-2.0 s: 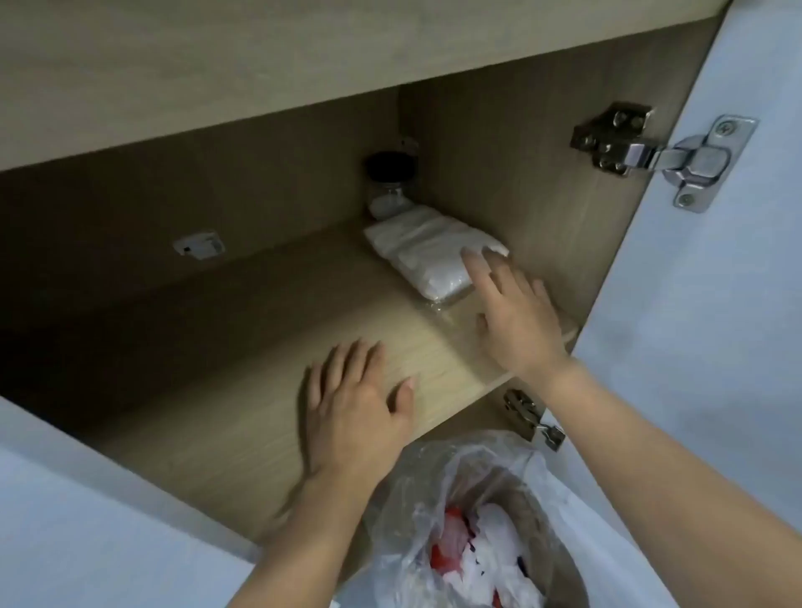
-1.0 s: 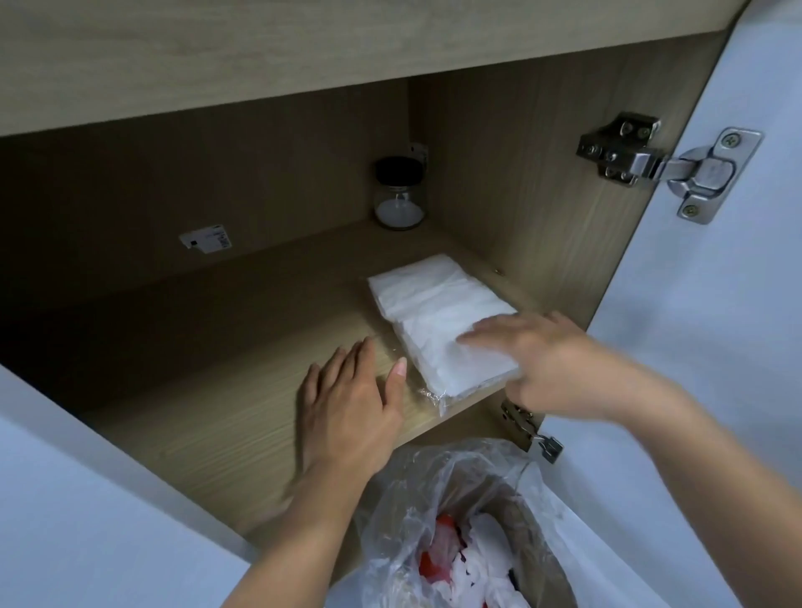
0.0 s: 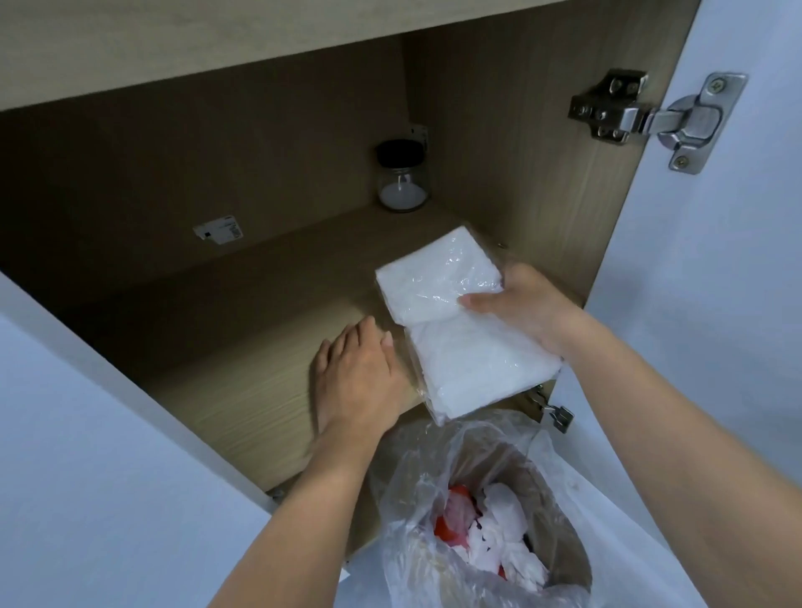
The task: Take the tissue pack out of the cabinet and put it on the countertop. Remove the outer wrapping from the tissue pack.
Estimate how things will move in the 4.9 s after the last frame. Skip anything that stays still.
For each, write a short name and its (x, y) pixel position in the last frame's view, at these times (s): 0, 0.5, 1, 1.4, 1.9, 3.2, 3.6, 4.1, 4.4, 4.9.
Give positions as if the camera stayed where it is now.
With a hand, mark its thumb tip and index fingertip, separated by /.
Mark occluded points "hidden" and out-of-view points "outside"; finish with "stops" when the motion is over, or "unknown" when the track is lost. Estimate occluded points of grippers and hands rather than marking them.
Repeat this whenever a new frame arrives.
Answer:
clear plastic wrapping bag: (464, 326) (468, 341) hidden hidden hidden outside outside outside outside outside
white tissue stack: (482, 364) (492, 411) hidden hidden hidden outside outside outside outside outside
white tissue stack: (439, 276) (457, 272) outside hidden hidden outside outside outside outside outside
left hand: (383, 332)/(375, 322) (447, 298)/(441, 306) (684, 153)/(653, 72) unknown
right hand: (455, 297)/(476, 289) (486, 314)/(523, 308) (768, 196)/outside unknown

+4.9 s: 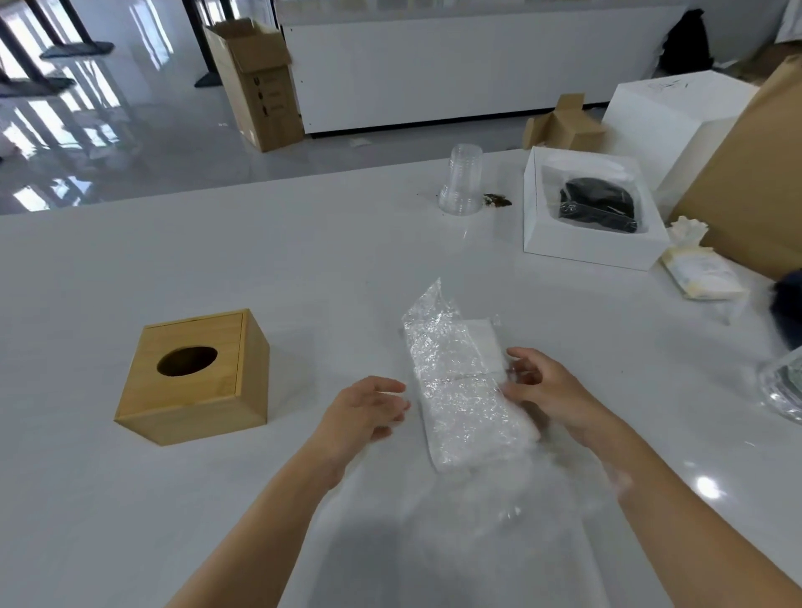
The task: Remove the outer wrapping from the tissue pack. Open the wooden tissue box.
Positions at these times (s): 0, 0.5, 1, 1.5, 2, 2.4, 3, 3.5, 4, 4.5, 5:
clear plastic wrapping bag: (482, 426) (504, 460) (461, 463) (453, 465) (448, 438) stops
white tissue stack: (482, 420) (478, 416) (499, 396) stops
left hand: (401, 404)/(406, 390) (390, 342)/(435, 383) (388, 383)/(350, 329) (417, 428)/(387, 374) (395, 426)/(376, 366) (241, 396)/(237, 342) (158, 416)/(165, 339) (164, 420)/(178, 354) (136, 362)/(140, 328) (145, 342)/(143, 334) (143, 311)/(137, 333)
right hand: (497, 386)/(501, 351) (464, 403)/(449, 371) (432, 440)/(426, 395) (458, 424)/(472, 359) (457, 426)/(466, 362) (311, 408)/(340, 346) (169, 421)/(182, 349) (190, 427)/(195, 361) (232, 371)/(212, 319) (230, 331)/(218, 322) (221, 290)/(237, 315)

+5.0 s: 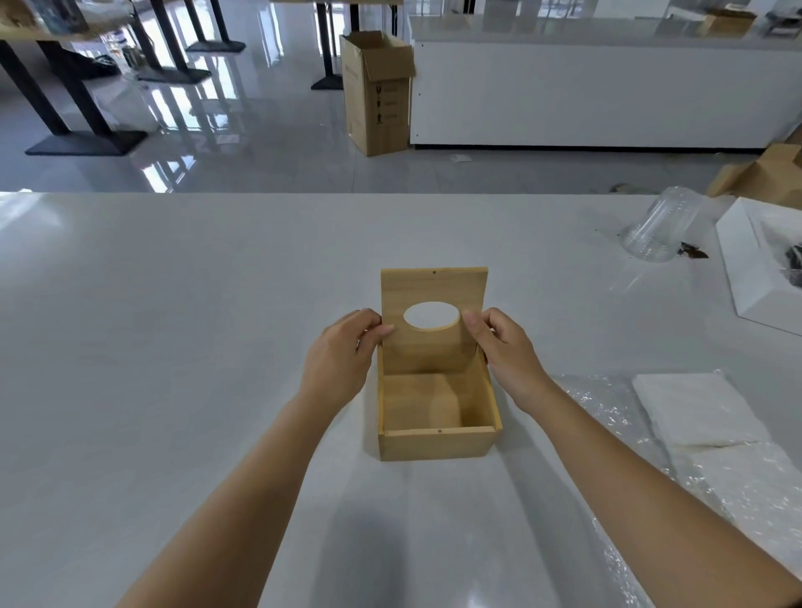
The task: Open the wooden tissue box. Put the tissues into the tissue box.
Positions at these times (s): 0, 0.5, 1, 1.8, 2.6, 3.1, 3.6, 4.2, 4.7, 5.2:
clear plastic wrapping bag: (677, 489) (677, 489) (677, 489) (677, 489) (677, 489) (741, 562) outside (749, 578) (741, 563) (731, 574)
white tissue stack: (749, 489) (749, 489) (749, 489) (749, 489) (749, 489) (749, 489) (749, 489) (780, 523) (763, 520) outside
left hand: (387, 318)/(377, 338) (391, 325)/(346, 277) (510, 417)/(476, 348) outside/(779, 519) outside outside outside (724, 474)/(710, 425) (725, 464)/(707, 418) (716, 460)/(703, 414)
right hand: (464, 310)/(473, 338) (470, 323)/(489, 292) (559, 426)/(587, 337) outside outside outside outside outside (792, 513)/(794, 524) outside

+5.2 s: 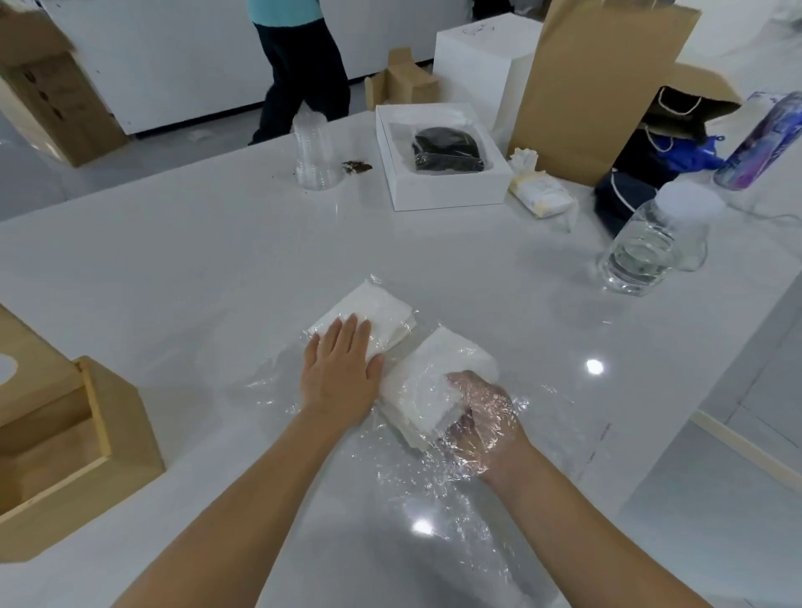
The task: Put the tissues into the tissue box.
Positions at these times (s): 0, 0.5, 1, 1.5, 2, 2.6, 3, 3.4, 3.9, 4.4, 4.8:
clear plastic wrapping bag: (414, 426) (414, 445) (399, 431) (410, 374) stops
white tissue stack: (436, 385) (496, 444) (640, 497) (504, 412) (229, 421) (17, 465) outside (7, 443) (13, 451) (26, 456) (35, 453)
left hand: (376, 347)/(364, 313) (475, 370)/(469, 333) (474, 394)/(470, 354) (431, 347)/(437, 380) (212, 441)/(213, 411) outside/(3, 429) outside outside outside outside outside
right hand: (443, 383)/(440, 388) (507, 431)/(500, 411) (651, 481)/(647, 460) (522, 400)/(509, 370) (251, 422)/(233, 397) (77, 424)/(84, 446) (25, 401)/(36, 402) (47, 402)/(79, 405) (51, 405)/(65, 373) (88, 410)/(65, 405) (84, 409)/(73, 388)

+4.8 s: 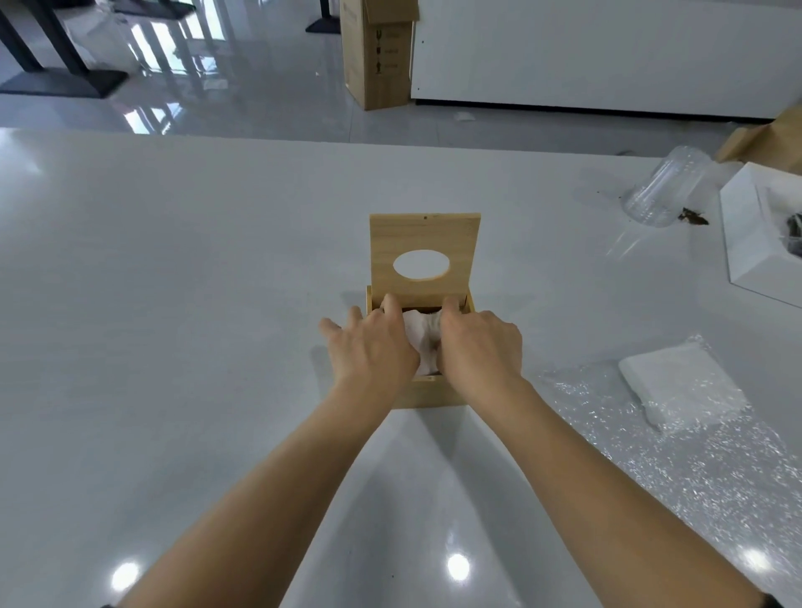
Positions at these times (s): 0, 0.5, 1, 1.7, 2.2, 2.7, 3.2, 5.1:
clear plastic wrapping bag: (683, 464) (683, 464) (683, 464) (683, 464) (683, 464) (683, 464) (683, 464) (723, 575)
left hand: (383, 334)/(389, 322) (366, 344)/(386, 334) (399, 337)/(403, 339) (415, 316)/(408, 308) (477, 356)/(453, 283) (670, 449)/(648, 368) outside/(799, 484) outside
right hand: (460, 329)/(454, 307) (464, 331)/(448, 332) (470, 336)/(449, 343) (446, 336)/(454, 339) (477, 368)/(499, 293) (688, 447)/(742, 366) outside (758, 502)/(751, 469)

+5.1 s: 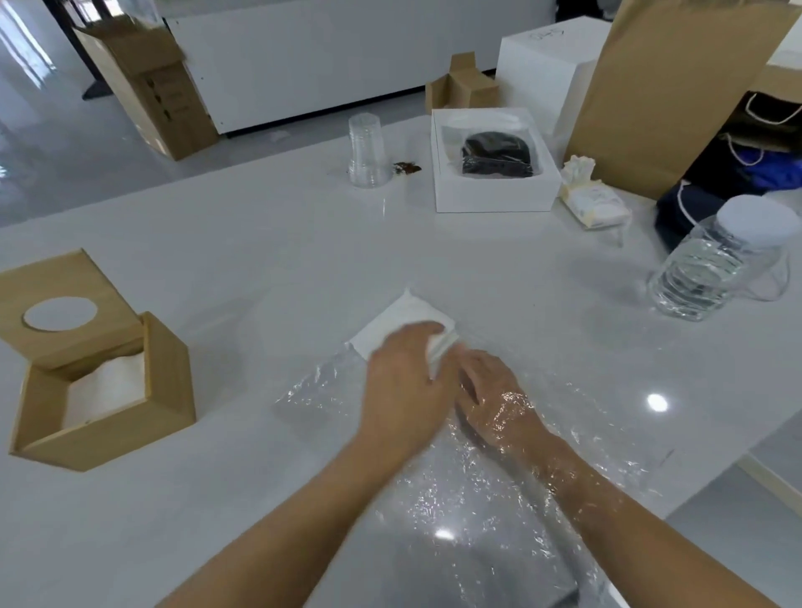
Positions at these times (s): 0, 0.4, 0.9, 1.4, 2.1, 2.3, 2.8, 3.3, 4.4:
clear plastic wrapping bag: (470, 451) (458, 437) (444, 432) (439, 428) (422, 420) (423, 410) (418, 395) (424, 394) (410, 389)
white tissue stack: (401, 328) (411, 338) (407, 344) (406, 351) (438, 372) (450, 378) (519, 396) (660, 366) (242, 356)
left hand: (463, 343)/(450, 328) (388, 324)/(371, 318) (392, 320)/(380, 321) (384, 319)/(376, 321) (327, 309)/(326, 299) (408, 312)/(417, 296) (426, 348)/(417, 317) (426, 341)/(418, 311) (193, 361)/(208, 351)
right hand: (456, 383)/(453, 358) (433, 341)/(445, 346) (414, 322)/(421, 329) (402, 334)/(411, 342) (450, 364)/(449, 364) (462, 371)/(458, 365) (538, 387)/(535, 375) (675, 368)/(681, 360) (234, 357)/(243, 341)

